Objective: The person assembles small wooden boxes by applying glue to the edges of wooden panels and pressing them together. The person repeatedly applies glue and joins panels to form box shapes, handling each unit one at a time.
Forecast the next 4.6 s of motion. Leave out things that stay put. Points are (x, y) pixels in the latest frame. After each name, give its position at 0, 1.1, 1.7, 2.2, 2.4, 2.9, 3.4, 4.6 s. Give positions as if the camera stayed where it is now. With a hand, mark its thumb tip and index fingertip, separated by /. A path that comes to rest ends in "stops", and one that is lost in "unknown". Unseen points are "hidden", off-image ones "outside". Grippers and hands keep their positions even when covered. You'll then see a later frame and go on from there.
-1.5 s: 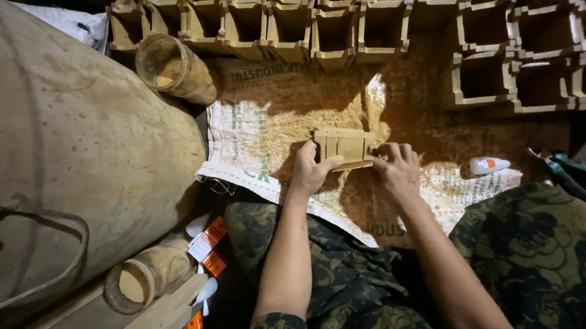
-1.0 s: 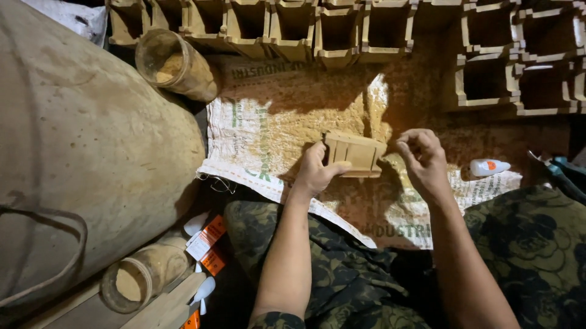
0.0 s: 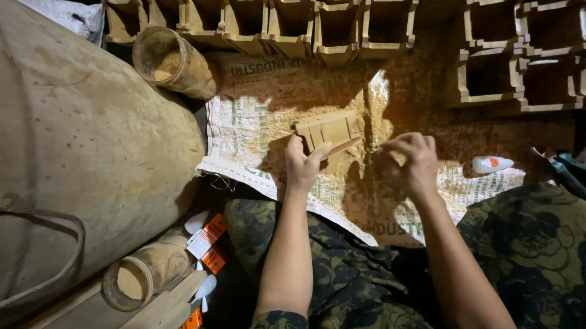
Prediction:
small wooden box: (329, 133) (359, 155) (357, 156) (342, 140) (344, 142) (343, 151) (349, 151) (338, 152)
left hand: (327, 147)/(316, 144) (355, 172)/(343, 164) (354, 173)/(341, 165) (337, 155)/(325, 150) (337, 157)/(328, 149) (345, 164)/(339, 157) (350, 168)/(338, 161) (341, 176)/(326, 165)
right hand: (387, 156)/(386, 149) (377, 138)/(384, 134) (365, 138)/(379, 130) (372, 168)/(372, 167) (373, 166)/(375, 167) (350, 142)/(357, 139) (351, 128)/(360, 123) (366, 181)/(363, 179)

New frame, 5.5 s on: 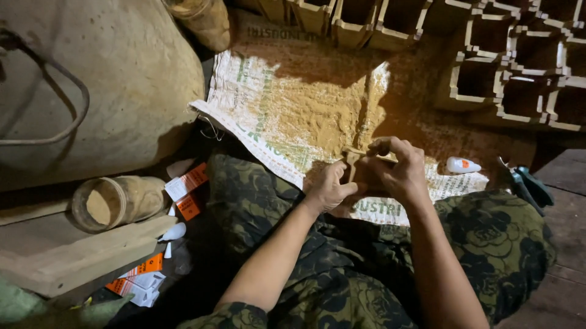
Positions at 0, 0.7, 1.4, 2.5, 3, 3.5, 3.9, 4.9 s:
small white glue bottle: (462, 165) (462, 165) (472, 167) (404, 165) (363, 175) stops
left hand: (356, 186)/(347, 170) (357, 188)/(362, 179) (362, 178)/(346, 169) (349, 142)/(358, 152) (334, 155)/(345, 167) (333, 146)/(353, 160) (334, 155)/(351, 167) (338, 140)/(357, 165)
right hand: (363, 160)/(368, 151) (364, 161)/(372, 136) (458, 160)/(491, 164) (392, 174)/(410, 162) (361, 178)/(370, 171) (367, 180)/(367, 172) stops

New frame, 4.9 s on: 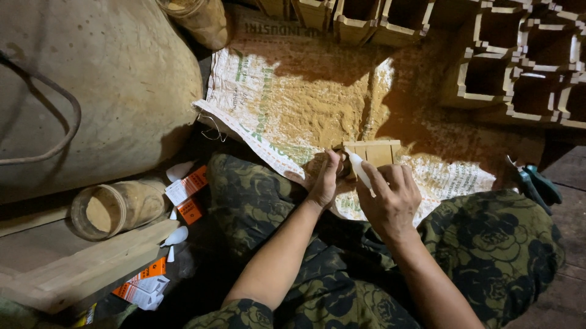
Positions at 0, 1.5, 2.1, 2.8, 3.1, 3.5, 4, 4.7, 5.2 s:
small wooden box: (371, 158) (366, 158) (366, 157) (365, 159) (364, 159) (366, 160) (367, 160) (378, 160) (313, 106)
small white glue bottle: (362, 170) (382, 167) (390, 166) (399, 167) (402, 167) (404, 167) (423, 161) (508, 160) (499, 156)
left hand: (336, 132)/(356, 158) (333, 152)/(343, 162) (332, 153)/(341, 161) (329, 149)/(343, 155) (328, 152)/(338, 162) (336, 135)/(352, 155) (330, 153)/(340, 160) (373, 173)/(365, 160) (327, 121)/(321, 130)
right hand: (365, 174)/(364, 167) (384, 173)/(383, 166) (389, 172)/(390, 166) (400, 173)/(399, 166) (403, 171)/(402, 165) (406, 173)/(404, 165) (417, 170)/(423, 163) (478, 163)/(493, 167) (464, 158)/(482, 156)

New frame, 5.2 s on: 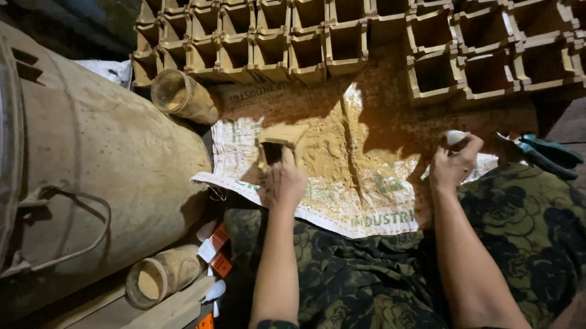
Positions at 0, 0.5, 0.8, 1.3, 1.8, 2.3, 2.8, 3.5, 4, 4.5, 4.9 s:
small wooden box: (283, 143) (286, 156) (307, 160) (311, 161) (335, 157) (327, 152) (245, 125) (305, 126) (322, 127) (332, 130) (333, 130)
small white glue bottle: (456, 138) (421, 109) stops
left hand: (297, 152)/(298, 161) (284, 167)/(280, 164) (300, 175)/(274, 186) (286, 165)/(291, 160) (274, 159)/(303, 173) (330, 171)/(325, 174) (241, 131)/(245, 140) (302, 131)/(303, 124) (320, 135)/(318, 140) (325, 145)/(323, 150) (326, 146)/(321, 154)
right hand: (448, 146)/(462, 139) (448, 134)/(457, 133) (446, 137)/(464, 130) (349, 172)/(340, 142) (347, 147)/(347, 155) (347, 146)/(344, 156) (371, 160)/(364, 145) (356, 174)/(355, 171) (360, 140)/(359, 134) (357, 142)/(357, 137) (353, 141)/(357, 139)

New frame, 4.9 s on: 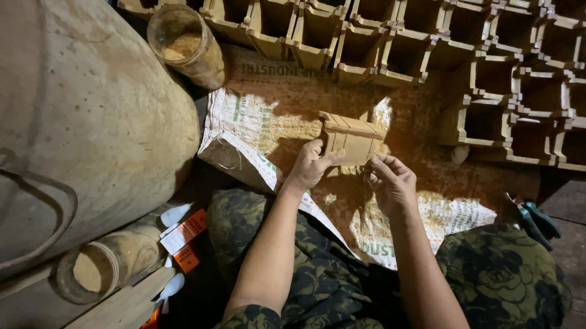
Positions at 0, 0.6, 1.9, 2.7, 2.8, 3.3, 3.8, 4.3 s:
left hand: (337, 155)/(329, 161) (342, 155)/(329, 164) (336, 145)/(327, 151) (335, 142)/(325, 153) (328, 140)/(324, 145) (328, 138)/(331, 136) (329, 138)/(334, 135) (335, 132)/(338, 126)
right hand: (371, 160)/(374, 158) (375, 159)/(376, 156) (365, 171)/(358, 156) (364, 171)/(352, 159) (370, 168)/(367, 164) (365, 173)/(365, 179) (349, 166)/(354, 152) (349, 169)/(363, 148)

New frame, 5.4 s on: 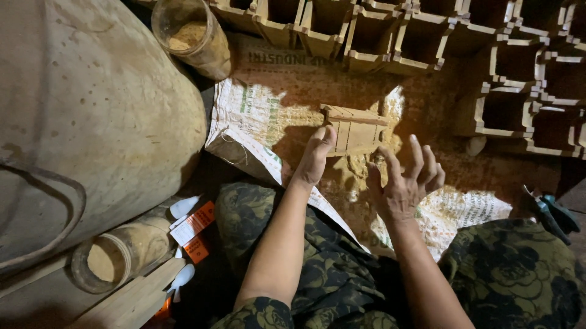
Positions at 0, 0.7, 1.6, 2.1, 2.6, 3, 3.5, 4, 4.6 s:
left hand: (331, 126)/(340, 125) (332, 127)/(337, 121) (332, 129)/(335, 123) (331, 114)/(338, 105) (322, 123)/(327, 115) (330, 126)/(336, 119) (330, 123)/(335, 118) (328, 124)/(335, 117) (325, 118)/(340, 105)
right hand: (373, 152)/(380, 145) (351, 164)/(363, 144) (367, 161)/(378, 144) (376, 159)/(383, 155) (366, 167)/(367, 172) (361, 146)/(362, 153) (334, 166)/(338, 150) (339, 170)/(345, 153) (370, 161)/(374, 162)

